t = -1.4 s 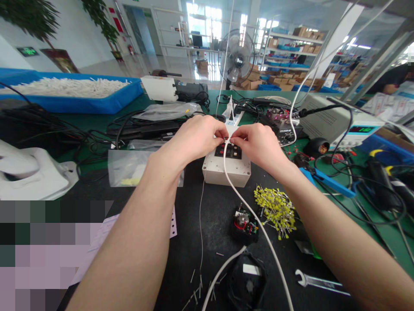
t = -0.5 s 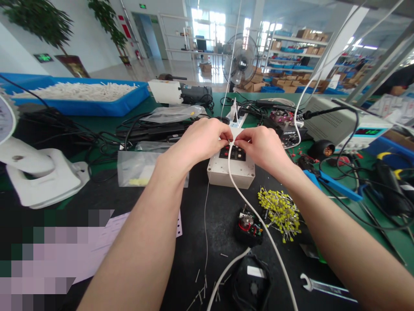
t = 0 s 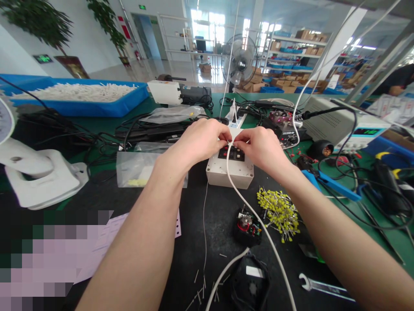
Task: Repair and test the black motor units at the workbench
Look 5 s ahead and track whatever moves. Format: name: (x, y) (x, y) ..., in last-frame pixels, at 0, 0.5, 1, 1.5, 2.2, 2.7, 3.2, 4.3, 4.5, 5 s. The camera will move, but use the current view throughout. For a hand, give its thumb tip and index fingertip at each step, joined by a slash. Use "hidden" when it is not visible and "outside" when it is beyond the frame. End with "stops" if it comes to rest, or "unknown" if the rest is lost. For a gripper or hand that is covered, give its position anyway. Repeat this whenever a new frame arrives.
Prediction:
white power cable: (258, 218) (257, 217) (257, 216) (257, 216) (258, 215) (257, 205) (261, 207) stops

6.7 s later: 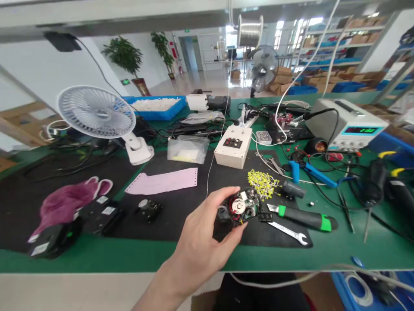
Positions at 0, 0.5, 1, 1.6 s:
open black motor unit with circuit board: (243, 206) (255, 240) (290, 289) (259, 266)
left hand: (237, 221)/(235, 190) (254, 270)/(242, 226) outside/(272, 262) (268, 280)/(244, 237)

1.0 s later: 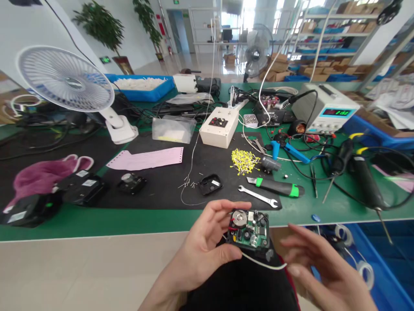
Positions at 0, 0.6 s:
open black motor unit with circuit board: (248, 229) (231, 224)
left hand: (241, 253)/(236, 210) (238, 233)/(220, 202)
right hand: (282, 259)/(282, 223) (242, 237)/(244, 228)

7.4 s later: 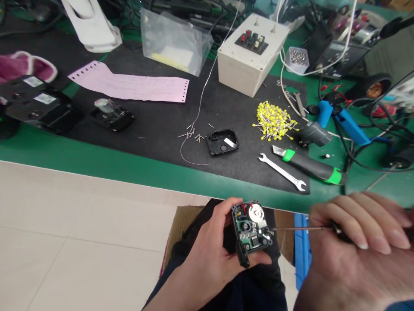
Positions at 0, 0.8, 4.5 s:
black-handled screwdriver: (333, 229) (299, 218) (319, 220)
left hand: (264, 257)/(239, 204) (272, 244)/(237, 200) (271, 238)/(237, 201)
right hand: outside/(404, 231) (350, 205)/(341, 213) (383, 214)/(366, 213)

